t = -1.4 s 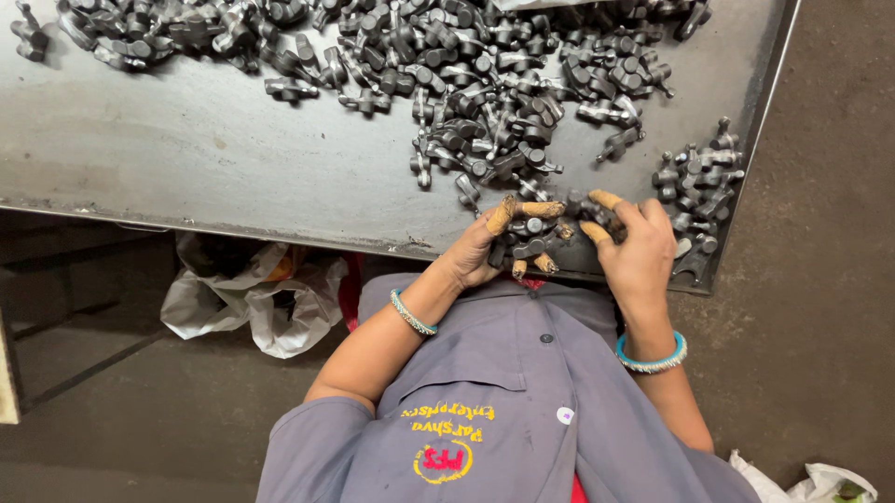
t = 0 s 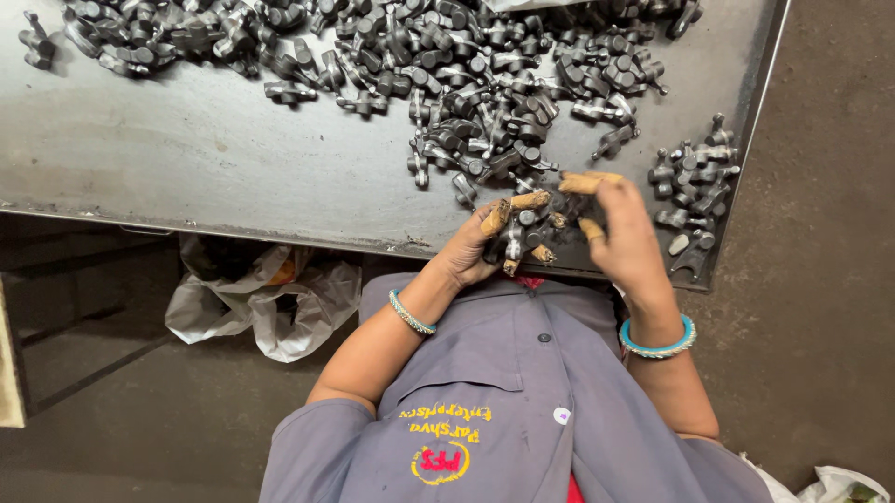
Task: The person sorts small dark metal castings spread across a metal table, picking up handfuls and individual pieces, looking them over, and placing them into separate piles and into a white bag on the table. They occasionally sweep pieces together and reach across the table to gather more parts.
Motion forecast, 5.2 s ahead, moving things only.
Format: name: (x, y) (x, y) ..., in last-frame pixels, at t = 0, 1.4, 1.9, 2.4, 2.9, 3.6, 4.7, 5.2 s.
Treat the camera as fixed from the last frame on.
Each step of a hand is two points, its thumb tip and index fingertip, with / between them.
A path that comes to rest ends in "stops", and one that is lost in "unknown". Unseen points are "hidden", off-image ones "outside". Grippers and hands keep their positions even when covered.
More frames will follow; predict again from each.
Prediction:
dark metal casting: hidden hidden (553, 171) (602, 195) (547, 209) hidden hidden hidden
handful of dark metal castings: hidden hidden hidden hidden hidden (507, 228) (514, 234) (513, 248)
right hand: (585, 225)/(575, 187) outside (539, 177)/(547, 157) (626, 196)/(629, 186) (584, 218)/(598, 194) (566, 185)/(553, 152) (598, 208)/(606, 188) (567, 186)/(580, 171)

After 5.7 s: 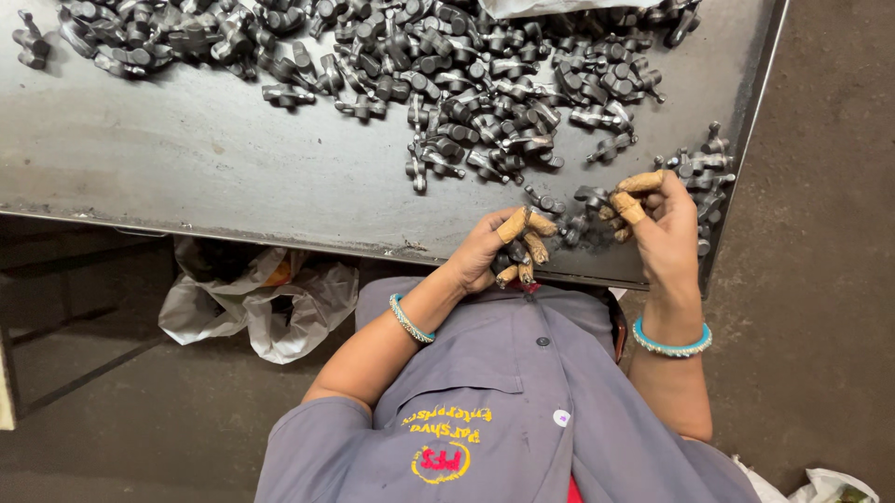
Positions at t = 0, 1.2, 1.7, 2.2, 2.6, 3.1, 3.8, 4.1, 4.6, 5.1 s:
handful of dark metal castings: (513, 251) (508, 249) (513, 248) (514, 250) (517, 249) (508, 245) (506, 236) (506, 236) (512, 231) hidden
dark metal casting: hidden (588, 229) (522, 246) hidden hidden hidden hidden hidden hidden hidden
dark metal casting: hidden hidden hidden (578, 189) (585, 196) (529, 228) hidden hidden hidden hidden
left hand: (520, 207)/(549, 227) (508, 205)/(543, 225) (503, 204)/(532, 221) (503, 206)/(532, 227) (509, 209)/(539, 226) (506, 213)/(530, 205) (494, 206)/(520, 208) (493, 206)/(519, 207) (503, 189)/(531, 195) outside
right hand: (617, 196)/(625, 186) (605, 232)/(604, 211) (549, 213)/(543, 194) (575, 205)/(593, 175) (592, 204)/(601, 178) (551, 227)/(554, 206) (573, 232)/(589, 198) (602, 212)/(598, 199) (595, 192)/(588, 197) (575, 16)/outside

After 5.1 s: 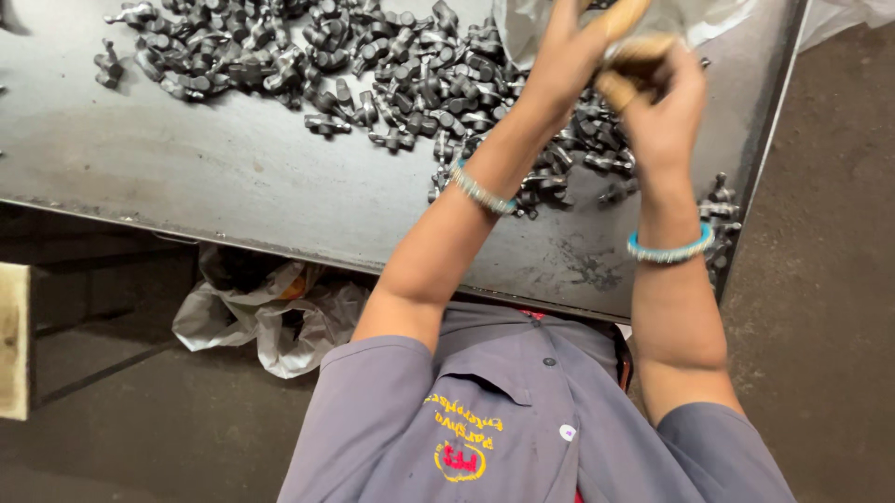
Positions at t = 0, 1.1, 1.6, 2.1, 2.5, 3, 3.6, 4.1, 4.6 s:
dark metal casting: hidden (595, 236) (619, 238) (512, 260) (503, 242) (521, 246) (478, 210) outside (381, 70)
left hand: outside (507, 247)/(481, 201) (522, 250)/(506, 233) (506, 219)/(535, 246) (541, 242)/(537, 233) (546, 245)/(533, 227) (508, 216)/(495, 211) outside (433, 60)/(430, 73)
right hand: (594, 73)/(618, 50) (582, 246)/(606, 217) (630, 235)/(598, 227) (557, 173)/(573, 157) (545, 161)/(576, 132) (540, 257)/(554, 228) (564, 257)/(580, 205) (561, 244)/(579, 191) (558, 257)/(577, 204)

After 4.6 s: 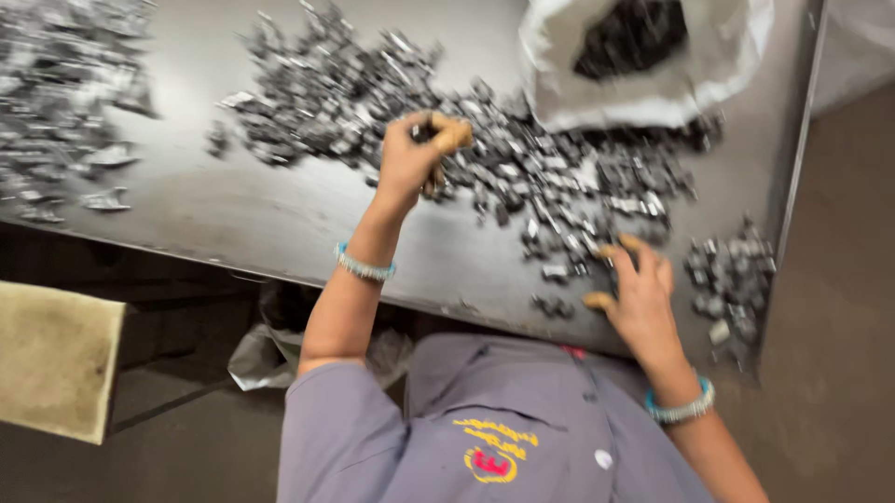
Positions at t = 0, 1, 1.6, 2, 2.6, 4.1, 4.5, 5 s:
dark metal casting: (552, 306) (569, 299) (573, 290) hidden hidden hidden hidden hidden
handful of dark metal castings: hidden hidden hidden (566, 295) (555, 286) (569, 317) (567, 320) (542, 288)
dark metal casting: hidden hidden hidden (625, 252) (658, 293) hidden hidden hidden
dark metal casting: hidden hidden hidden hidden hidden (645, 308) (618, 299) hidden
left hand: (465, 123)/(464, 133) (570, 312)/(553, 293) (594, 287)/(596, 295) (584, 291)/(591, 284) (578, 286)/(571, 263) (565, 286)/(591, 289) (572, 298)/(594, 296) (523, 265)/(552, 258)
right hand: (587, 298)/(603, 247) (644, 299)/(658, 286) (652, 303)/(644, 293) (615, 273)/(641, 245) (663, 306)/(680, 293) (661, 310)/(653, 291) (637, 308)/(638, 293) (594, 302)/(581, 283)

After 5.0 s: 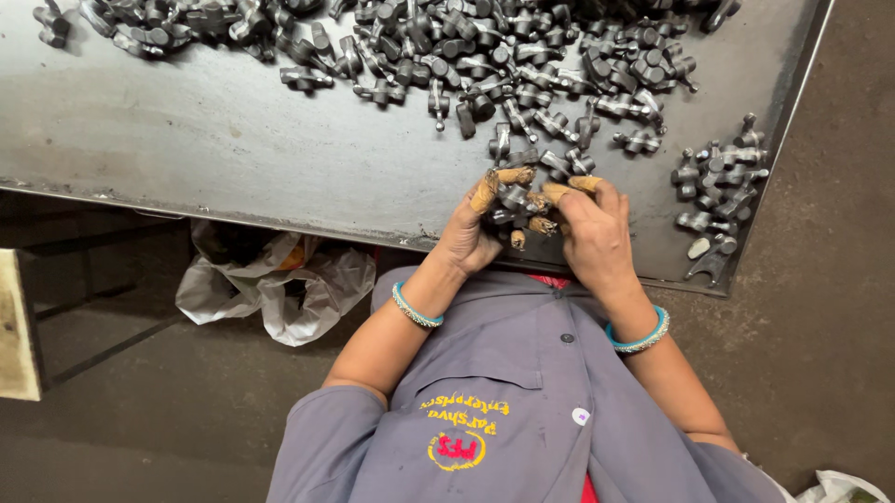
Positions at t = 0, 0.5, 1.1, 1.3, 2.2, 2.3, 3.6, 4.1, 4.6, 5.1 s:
handful of dark metal castings: (510, 208) (539, 234) (537, 236) (539, 237) (551, 238) (553, 234) hidden hidden hidden hidden
dark metal casting: hidden (624, 216) (538, 244) hidden hidden hidden hidden hidden hidden hidden
dark metal casting: hidden (583, 167) (583, 167) (582, 165) (563, 225) (564, 220) hidden hidden hidden hidden
cluster of dark metal castings: hidden hidden hidden hidden hidden hidden (385, 23) (488, 136) (554, 150) (546, 134)
dark metal casting: hidden hidden hidden hidden hidden hidden hidden (581, 196) (602, 202) (594, 210)
left hand: (490, 183)/(522, 171) (523, 206)/(558, 210) (534, 214)/(562, 210) (536, 216)/(562, 210) (547, 233)/(571, 210) (545, 229)/(569, 208) (417, 104)/outside (491, 189)/(471, 88) (542, 196)/(538, 100) (574, 226)/(571, 204)
right hand: (567, 220)/(554, 200) (645, 219)/(655, 195) (589, 196)/(604, 156) (589, 180)/(601, 154) (595, 230)/(596, 206) (604, 222)/(612, 197) (536, 190)/(545, 150) (571, 201)/(575, 186) (622, 209)/(632, 183) (617, 213)/(615, 190)

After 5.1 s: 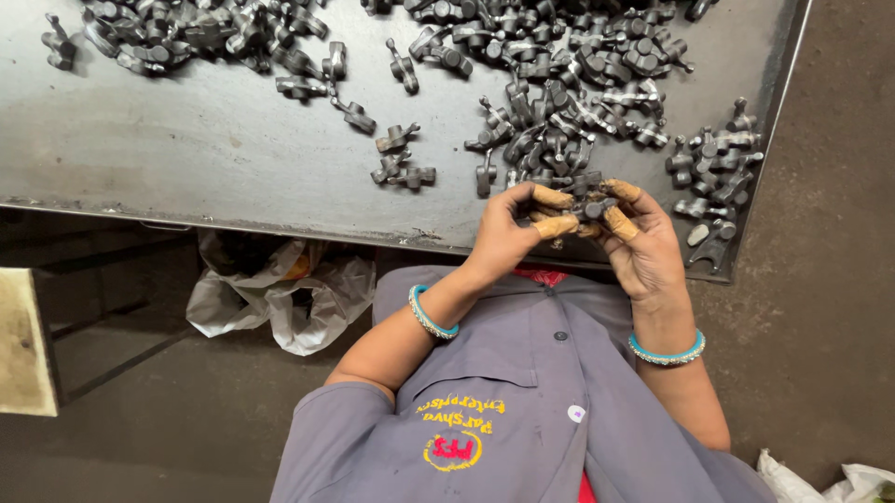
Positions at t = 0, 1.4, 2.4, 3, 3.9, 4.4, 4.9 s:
small cluster of dark metal castings: (401, 161) (398, 159) (466, 144) stops
dark metal casting: hidden (535, 191) (591, 213) (590, 219) hidden hidden hidden
handful of dark metal castings: hidden hidden hidden (531, 252) (496, 202) (541, 215) (516, 228)
dark metal casting: hidden hidden hidden hidden (596, 194) (638, 203) hidden
left hand: (571, 221)/(567, 200) (409, 189)/(369, 138) (569, 248)/(553, 218) (561, 212)/(577, 226) (524, 202)/(514, 180) (570, 218)/(578, 210) (510, 175)/(544, 199)
right hand: (613, 206)/(610, 183) (532, 208)/(529, 188) (614, 212)/(618, 185) (606, 215)/(602, 197) (578, 201)/(605, 170) (658, 186)/(632, 177) (569, 217)/(596, 189)

